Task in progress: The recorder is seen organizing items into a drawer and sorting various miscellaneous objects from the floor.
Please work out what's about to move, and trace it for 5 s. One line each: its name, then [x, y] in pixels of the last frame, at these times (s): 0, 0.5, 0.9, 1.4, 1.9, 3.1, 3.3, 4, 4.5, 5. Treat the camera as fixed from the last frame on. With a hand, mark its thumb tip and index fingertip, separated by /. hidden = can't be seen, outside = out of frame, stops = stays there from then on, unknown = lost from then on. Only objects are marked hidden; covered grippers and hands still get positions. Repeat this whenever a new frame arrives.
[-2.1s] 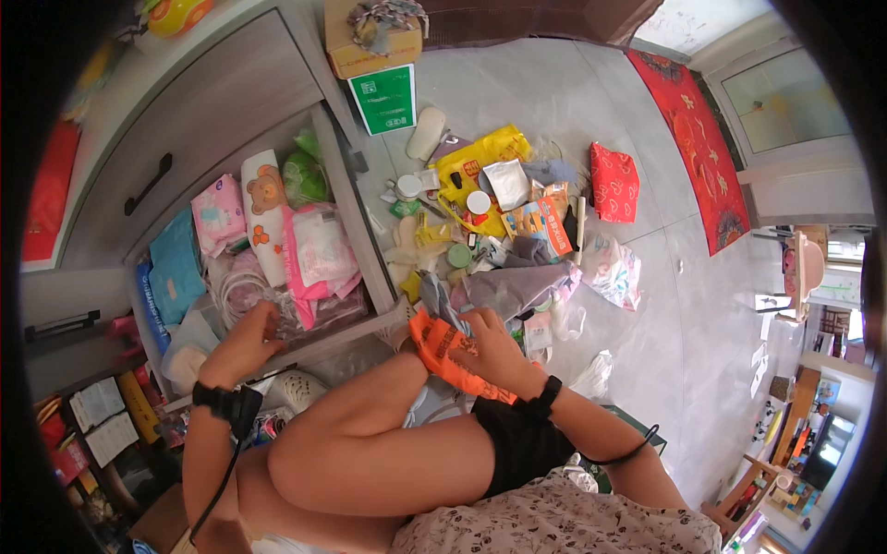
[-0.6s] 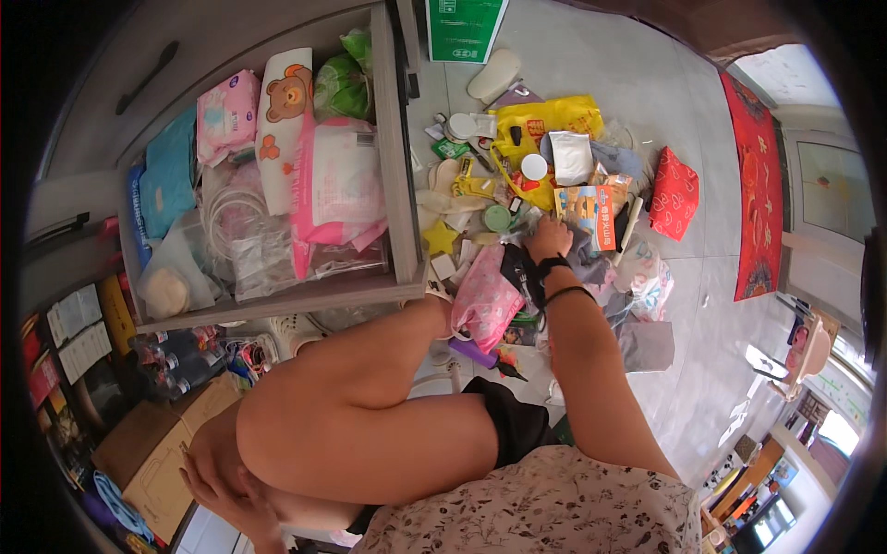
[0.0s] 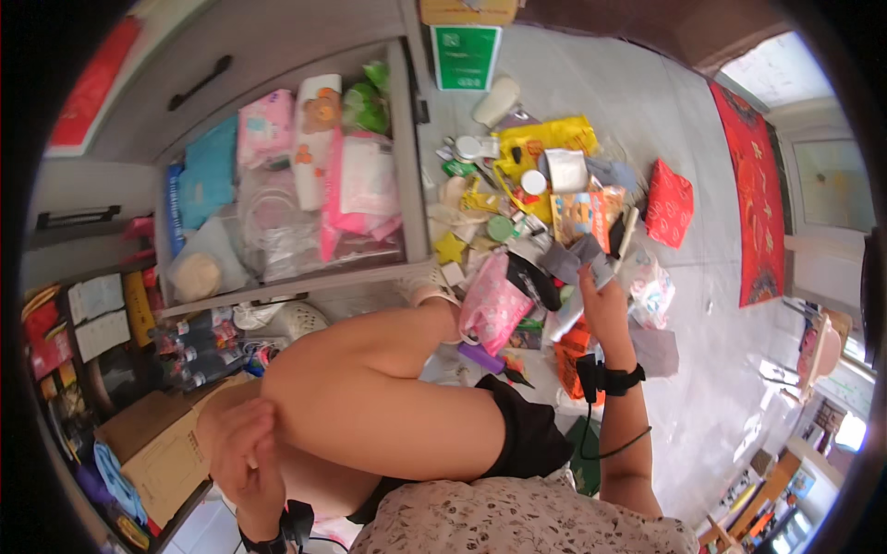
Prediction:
pink shoe cover pack: [492, 301] [497, 287] [533, 296] [377, 356] [232, 456] [165, 390] [164, 360] [171, 288] [252, 265] [283, 234]
pink shoe cover pack: [362, 184] [362, 184] [362, 184] [362, 184] [362, 184] [362, 184] [362, 184] [362, 184] [357, 139] [359, 130]
clear plastic bag: [305, 253] [305, 253] [305, 253] [305, 253] [305, 253] [305, 253] [305, 253] [301, 240] [321, 195] [327, 178]
left hand: [249, 431]/[250, 417] [229, 483]/[229, 474] [234, 474]/[234, 463] [307, 492]/[263, 415] [280, 505]/[238, 444] [172, 442]/[180, 418] [170, 408]/[174, 392] [153, 341]/[163, 334] [254, 301]/[263, 291] [317, 303]/[314, 253]
right hand: [587, 272]/[589, 272] [478, 325]/[476, 295] [557, 296]/[551, 294] [524, 347]/[506, 327] [316, 511]/[296, 421] [315, 255]/[278, 242] [311, 259]/[269, 255] [314, 265]/[287, 260] [353, 199]/[315, 164] [364, 186]/[322, 149]

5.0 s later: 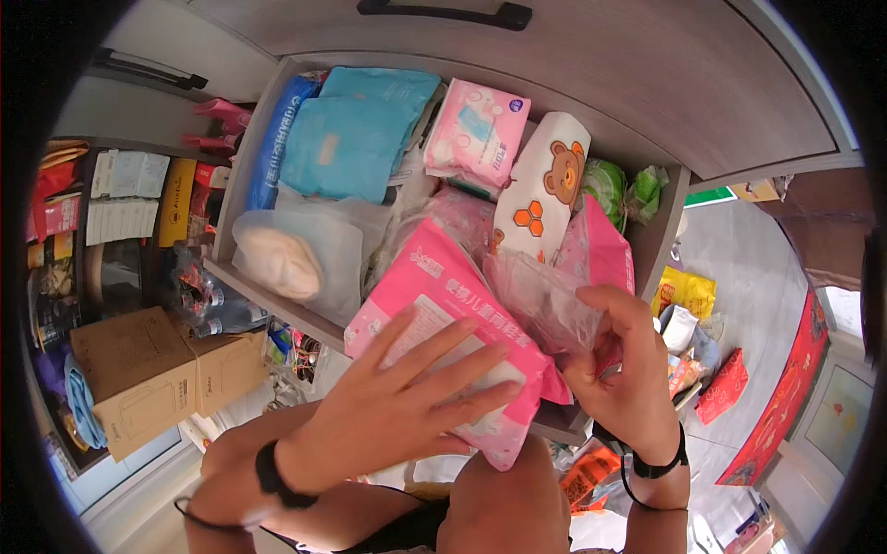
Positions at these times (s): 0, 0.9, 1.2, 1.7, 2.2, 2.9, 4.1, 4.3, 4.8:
pink shoe cover pack: [450, 335] [450, 307] [369, 332] [397, 378] [476, 307] [483, 303] stops
pink shoe cover pack: [599, 256] [594, 252] [593, 258] [569, 285] [576, 296] [573, 298] [569, 285] [575, 287] [557, 290]
left hand: [463, 441]/[487, 388] [469, 386]/[498, 340] [342, 366]/[342, 315] [325, 408]/[306, 364] [441, 419]/[489, 373] [451, 388]/[504, 355] [464, 380]/[490, 349] [452, 383]/[493, 352] [446, 378]/[499, 352]
right hand: [585, 352]/[582, 293] [556, 355]/[578, 333] [561, 351]/[573, 327] [466, 343]/[456, 315] [595, 388]/[602, 337] [579, 369]/[570, 315] [530, 334]/[548, 259] [562, 335]/[557, 282] [557, 340]/[544, 296]

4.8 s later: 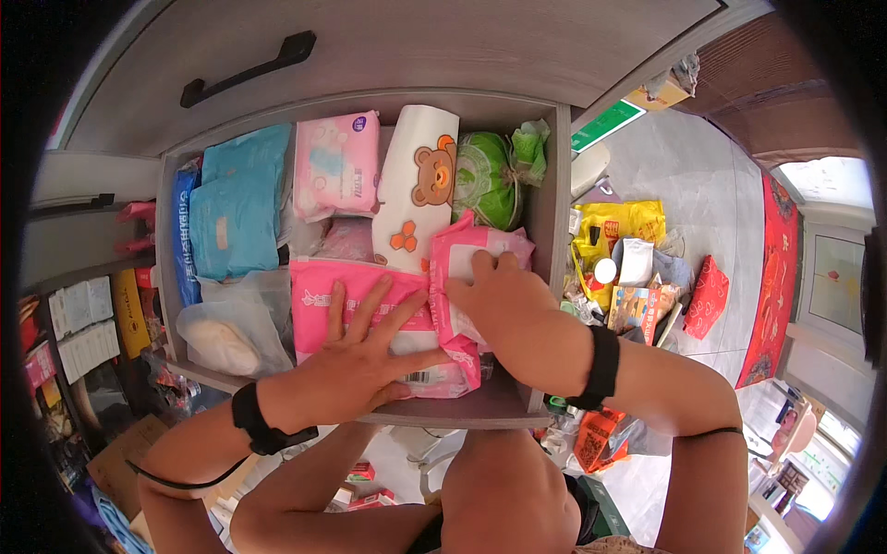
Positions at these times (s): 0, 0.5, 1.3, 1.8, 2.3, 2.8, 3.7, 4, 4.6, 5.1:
pink shoe cover pack: [377, 325] [406, 316] stops
pink shoe cover pack: [478, 277] [470, 272] [506, 278] stops
small jar with green lid: hidden hidden [569, 312] [569, 312] [576, 326] [591, 364] [523, 349] [499, 344] [529, 335] hidden
small jar with green lid: hidden hidden hidden [611, 381] [611, 381] [609, 382] [605, 383] [603, 383] [547, 412] [510, 353]
left hand: [400, 396]/[438, 358] [369, 384]/[410, 318] [459, 384]/[486, 334] [479, 381]/[484, 374] [465, 362]/[473, 344] [482, 379]/[486, 357] [492, 384]/[514, 352] [467, 380]/[481, 365] [487, 419]/[503, 371] [492, 389]/[510, 360]
right hand: [494, 326]/[467, 288] [486, 330]/[482, 322] [610, 290]/[614, 268] [560, 330]/[560, 304] [564, 335]/[587, 317] [577, 383]/[602, 355] [600, 387]/[616, 377] [596, 387]/[617, 378] [544, 440]/[569, 384] [606, 277]/[624, 267]

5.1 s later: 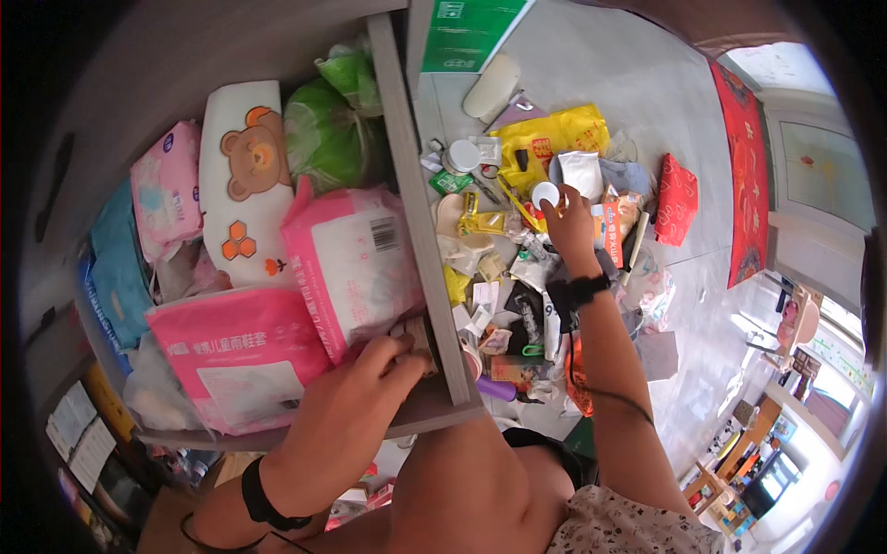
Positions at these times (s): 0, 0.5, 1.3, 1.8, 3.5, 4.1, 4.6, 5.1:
small jar with white lid: [545, 197] [546, 193] [317, 183] [365, 185] [363, 175] [363, 175] hidden hidden
small jar with white lid: [462, 157] [462, 157] [462, 157] [459, 160] [342, 99] [327, 105] [327, 105] hidden
grey lower drawer: [263, 263] [263, 263] [263, 263] [263, 263] [263, 263] [254, 265] [219, 229] [224, 199]
left hand: [404, 394]/[415, 355] [406, 390]/[416, 346] [350, 239]/[316, 154] [367, 227]/[359, 158] [343, 132]/[335, 77] [275, 440]/[235, 362] [185, 398]/[167, 364] [184, 329]/[142, 285]
right hand: [541, 203]/[560, 185] [538, 194]/[556, 182] [497, 187]/[502, 163] [445, 174]/[470, 145] [429, 357]/[442, 265] [450, 440]/[443, 376] [412, 341]/[443, 292] [449, 249]/[454, 221]

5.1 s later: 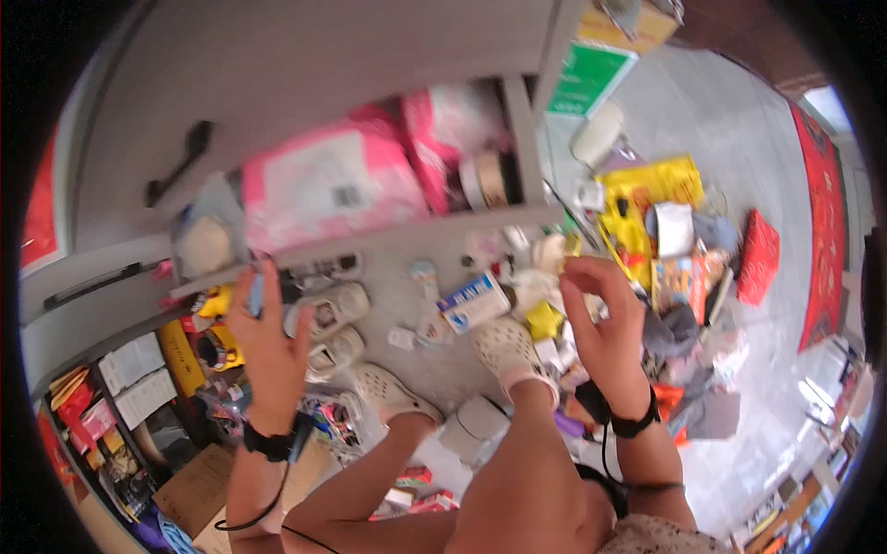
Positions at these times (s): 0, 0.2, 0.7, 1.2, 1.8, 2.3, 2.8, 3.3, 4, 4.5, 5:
grey lower drawer: [353, 201] [367, 180] [343, 176] [366, 147] [320, 163] stops
blue and white medicine box: [473, 302] [473, 302] [469, 305] [482, 302] [601, 286] stops
slim orange-brown box: [589, 403] [589, 403] hidden hidden hidden [578, 406] [622, 366] [624, 322] stops
tied grey-white bundle: [473, 427] [473, 427] [473, 427] [473, 427] [473, 427] [473, 427] [478, 427] [425, 355] [467, 303] [531, 283] [544, 299]
purple bottle: [570, 425] [570, 425] [570, 425] [570, 425] [570, 425] [570, 425] [570, 425] [570, 425] [575, 416] [645, 331] [626, 347]
left hand: [301, 311]/[269, 263] [312, 293]/[275, 243] [328, 263]/[273, 211] [342, 219]/[279, 188] [338, 196]/[270, 166] [474, 445]/[456, 416] [479, 450]/[469, 416] [404, 361]/[404, 360] [445, 292]/[463, 306] [496, 278]/[481, 263] [149, 198]/[187, 166]
right hand: [567, 289]/[575, 264] [584, 326]/[587, 309] [497, 311]/[510, 277] [509, 308]/[521, 288] [621, 313]/[629, 306] [577, 418]/[584, 398] [621, 366]/[640, 360] [624, 371]/[631, 379] [579, 434]/[589, 413] [636, 341]/[663, 325] [608, 325]/[617, 309]

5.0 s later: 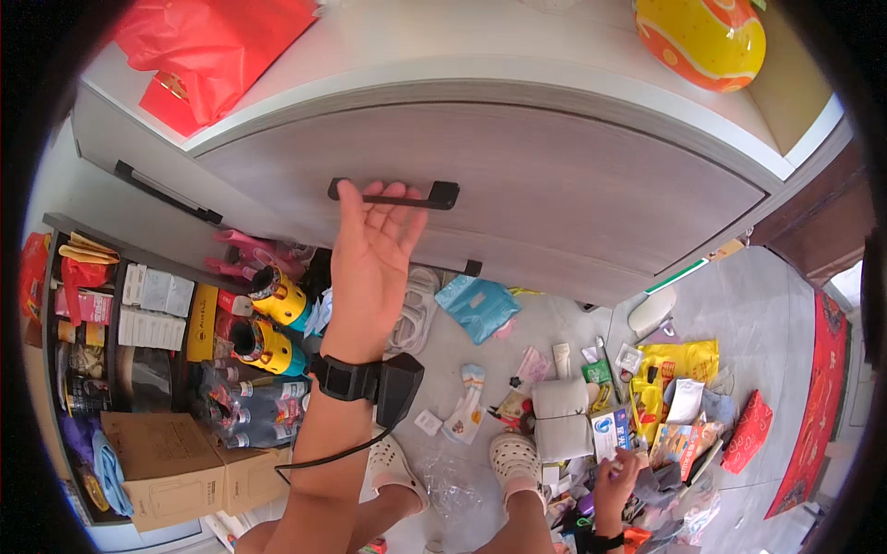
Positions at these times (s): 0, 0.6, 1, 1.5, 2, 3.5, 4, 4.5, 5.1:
grey upper drawer: [443, 194] [435, 292] [432, 295] [387, 317] stops
purple bottle: [614, 489] [590, 501] [590, 501] [590, 501] [590, 501] [590, 501] [590, 501] [590, 501] hidden
pink-trimmed mesh laundry bag: [696, 507] [696, 507] [696, 507] [696, 507] [696, 507] [696, 532] outside outside outside
left hand: [339, 194]/[381, 194] [302, 376]/[320, 361] [284, 414]/[300, 414] [263, 461]/[291, 443] [226, 515]/[232, 472] outside outside outside outside
right hand: [608, 465]/[619, 454] [603, 466]/[609, 455] [609, 527]/[616, 517] outside [656, 522]/[677, 511] [708, 536]/[709, 535] unknown

